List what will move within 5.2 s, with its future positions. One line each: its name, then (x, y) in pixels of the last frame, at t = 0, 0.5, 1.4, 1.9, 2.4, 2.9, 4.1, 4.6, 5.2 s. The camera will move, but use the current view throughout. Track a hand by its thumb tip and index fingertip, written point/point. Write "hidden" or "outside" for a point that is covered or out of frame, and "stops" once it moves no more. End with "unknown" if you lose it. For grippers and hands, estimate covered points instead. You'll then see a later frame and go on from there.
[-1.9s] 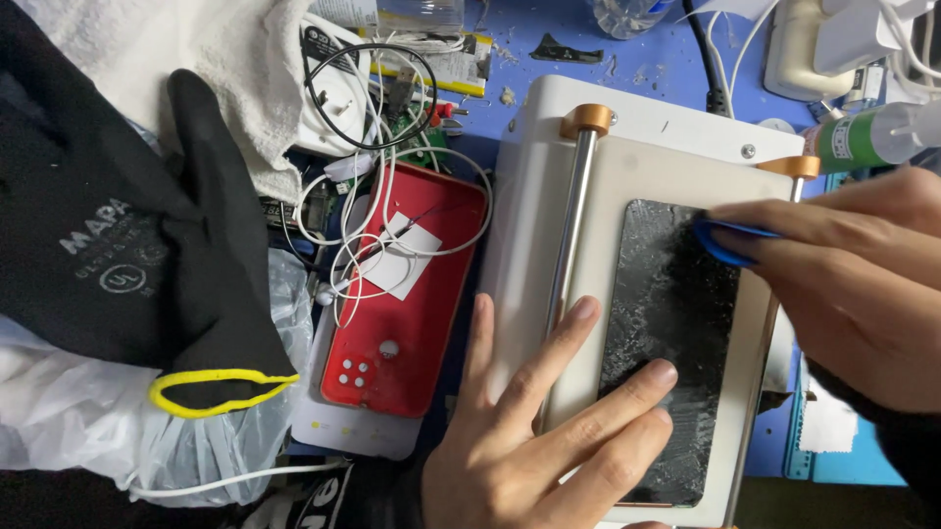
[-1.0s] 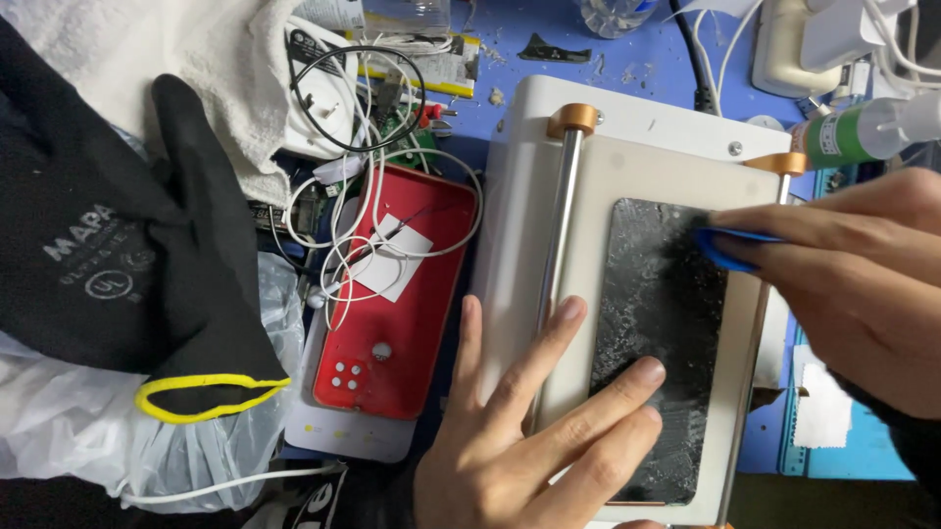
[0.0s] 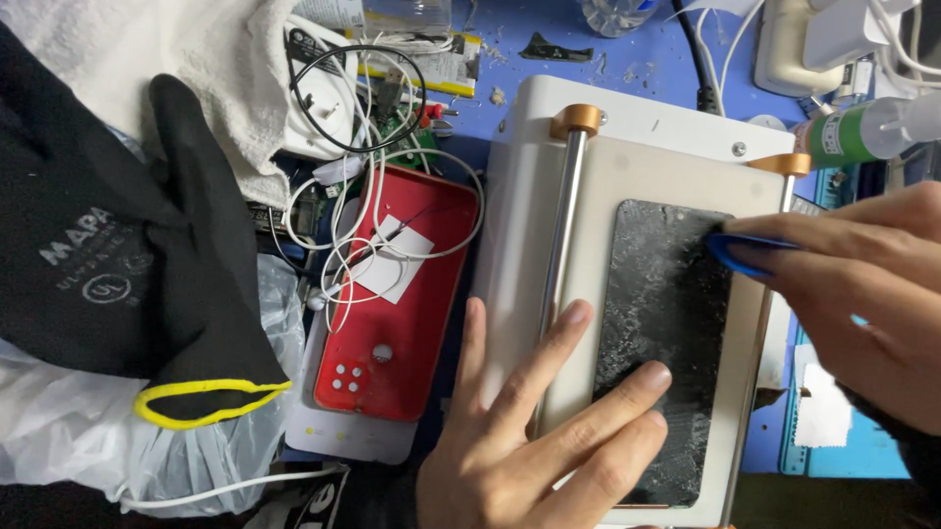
blue plastic scraper pick: (740, 253) (688, 242) (711, 243) (708, 246) (714, 248) (684, 242) (735, 245) (689, 228) (707, 235)
right hand: (757, 273)/(740, 258) (720, 262)/(694, 239) (720, 272)/(709, 241) (716, 275)/(709, 251) (720, 278)/(713, 249) (724, 261)/(694, 236) (757, 269)/(731, 240) (717, 256)/(692, 224) (711, 257)/(705, 233)

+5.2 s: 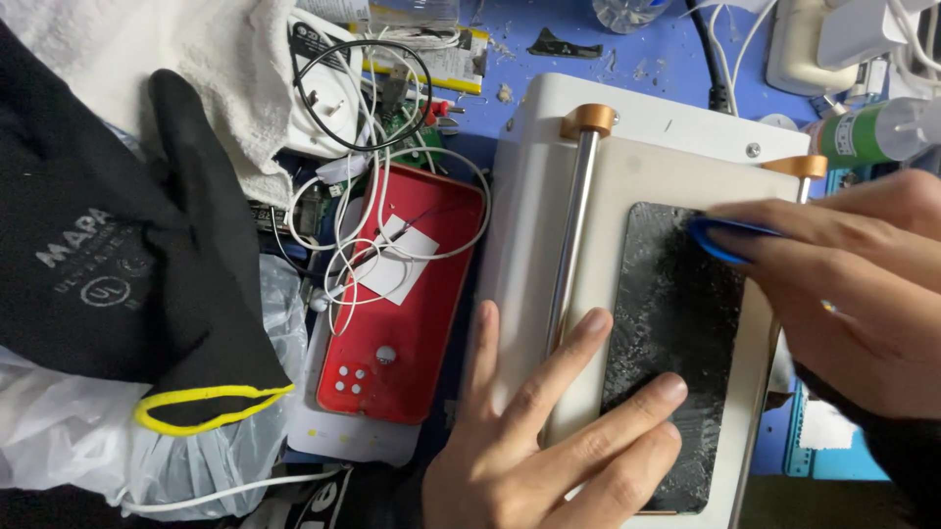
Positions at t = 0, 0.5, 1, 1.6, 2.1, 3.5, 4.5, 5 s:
blue plastic scraper pick: (719, 240) (738, 250) (701, 233) (696, 230) (730, 252) (696, 227) (698, 236) (739, 246)
left hand: (658, 462)/(658, 437) (658, 465)/(660, 436) (655, 460)/(655, 435) (656, 460)/(653, 434) (656, 464)/(654, 436) (689, 528)/(659, 423) (653, 466)/(653, 442) (661, 472)/(659, 445)
right hand: (722, 262)/(718, 237) (756, 273)/(739, 255) (728, 257)/(698, 221) (718, 248)/(705, 221) (738, 273)/(728, 245) (736, 243)/(710, 211) (738, 274)/(725, 246) (757, 265)/(740, 240)

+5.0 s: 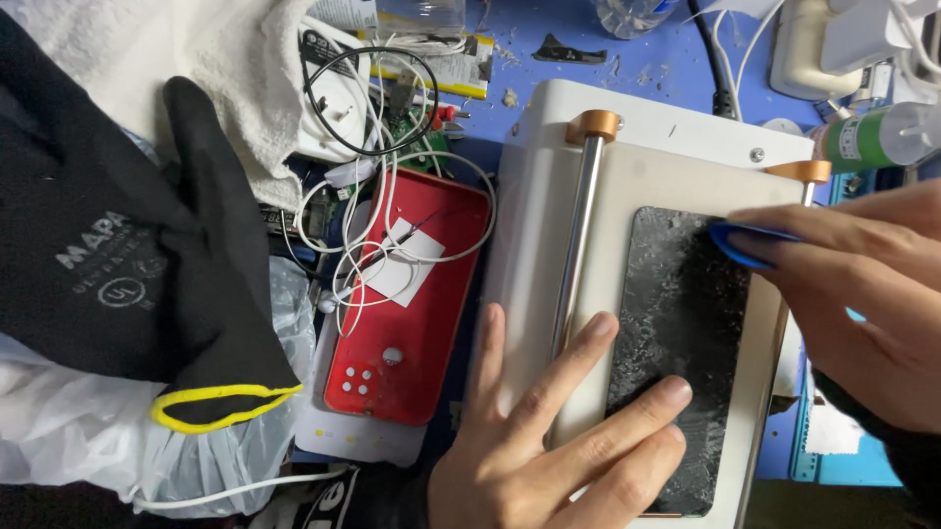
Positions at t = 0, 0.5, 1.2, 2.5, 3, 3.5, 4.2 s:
blue plastic scraper pick: (741, 244) (705, 244) (742, 246) (720, 242) (734, 238) (706, 225) (733, 241)
right hand: (760, 263)/(743, 239) (741, 271)/(711, 237) (769, 267)/(748, 245) (744, 258)/(718, 232) (737, 255)/(738, 239) (719, 245)/(706, 213) (730, 250)/(706, 219)

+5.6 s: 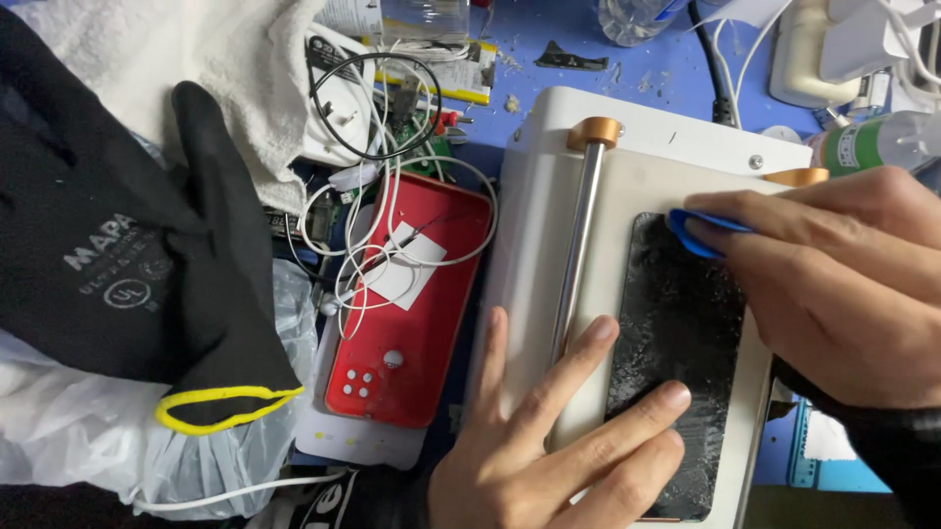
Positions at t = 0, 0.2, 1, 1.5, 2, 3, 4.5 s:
blue plastic scraper pick: (698, 231) (714, 238) (729, 241) (715, 249) (697, 243) (697, 246) (721, 265)
left hand: (659, 472)/(659, 442) (671, 489)/(665, 444) (680, 513)/(670, 447) (674, 503)/(663, 444) (674, 510)/(661, 437) (674, 520)/(661, 441) (681, 518)/(668, 439)
right hand: (738, 248)/(707, 226) (738, 268)/(728, 239) (743, 260)/(737, 240) (737, 265)/(720, 254) (745, 256)/(704, 236) (742, 264)/(716, 249) (752, 282)/(756, 269)

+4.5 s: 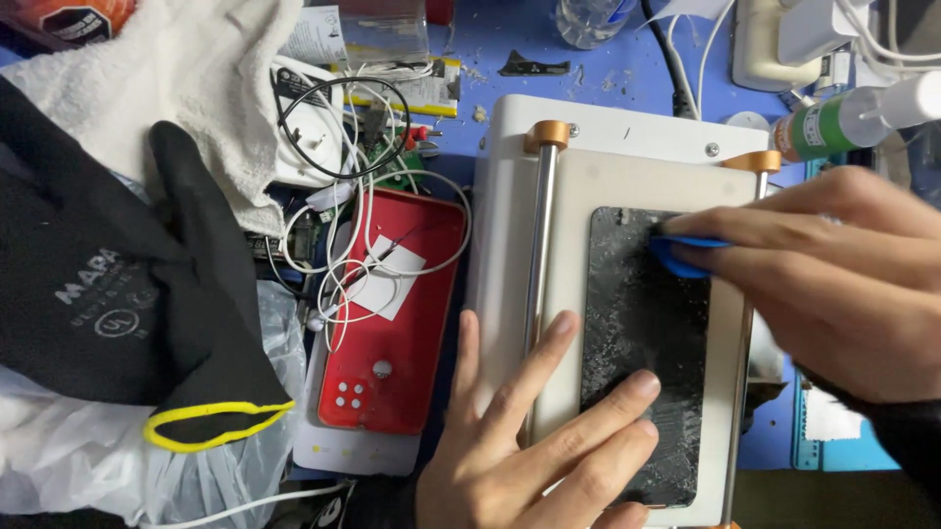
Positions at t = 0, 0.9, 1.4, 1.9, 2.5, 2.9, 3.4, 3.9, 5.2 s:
blue plastic scraper pick: (678, 256) (682, 250) (842, 212) (734, 217) (688, 218) (668, 253) (669, 265) (661, 274) (676, 278)
left hand: (650, 505)/(637, 429) (667, 511)/(651, 434) (616, 438)/(600, 353) (622, 501)/(587, 393) (619, 490)/(559, 319) (624, 504)/(583, 355) (637, 522)/(610, 388) (638, 517)/(613, 397) (654, 524)/(622, 405)
right hand: (709, 269)/(708, 257) (732, 270)/(705, 234) (825, 257)/(824, 236) (744, 263)/(743, 233) (717, 248)/(699, 225) (696, 266)/(675, 248) (698, 272)/(682, 272) (688, 279)/(667, 274) (706, 282)/(693, 283)

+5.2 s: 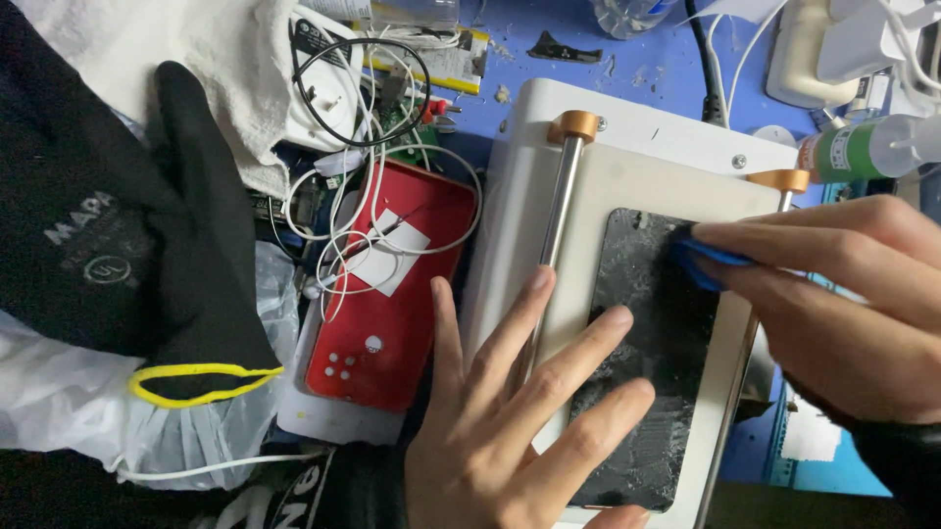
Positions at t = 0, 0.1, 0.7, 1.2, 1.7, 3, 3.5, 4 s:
blue plastic scraper pick: (706, 263) (664, 273) (701, 270) (717, 278) (700, 277) (693, 273) (717, 273) (690, 272)
left hand: (656, 507)/(635, 387) (656, 505)/(630, 390) (667, 516)/(647, 395) (665, 511)/(634, 394) (663, 511)/(642, 395) (660, 504)/(636, 401) stops
right hand: (737, 270)/(725, 269) (715, 292)/(679, 263) (742, 282)/(718, 264) (747, 279)/(739, 283) (755, 302)/(729, 277) (753, 297)/(713, 265) (747, 292)/(740, 284) (738, 288)/(703, 256)

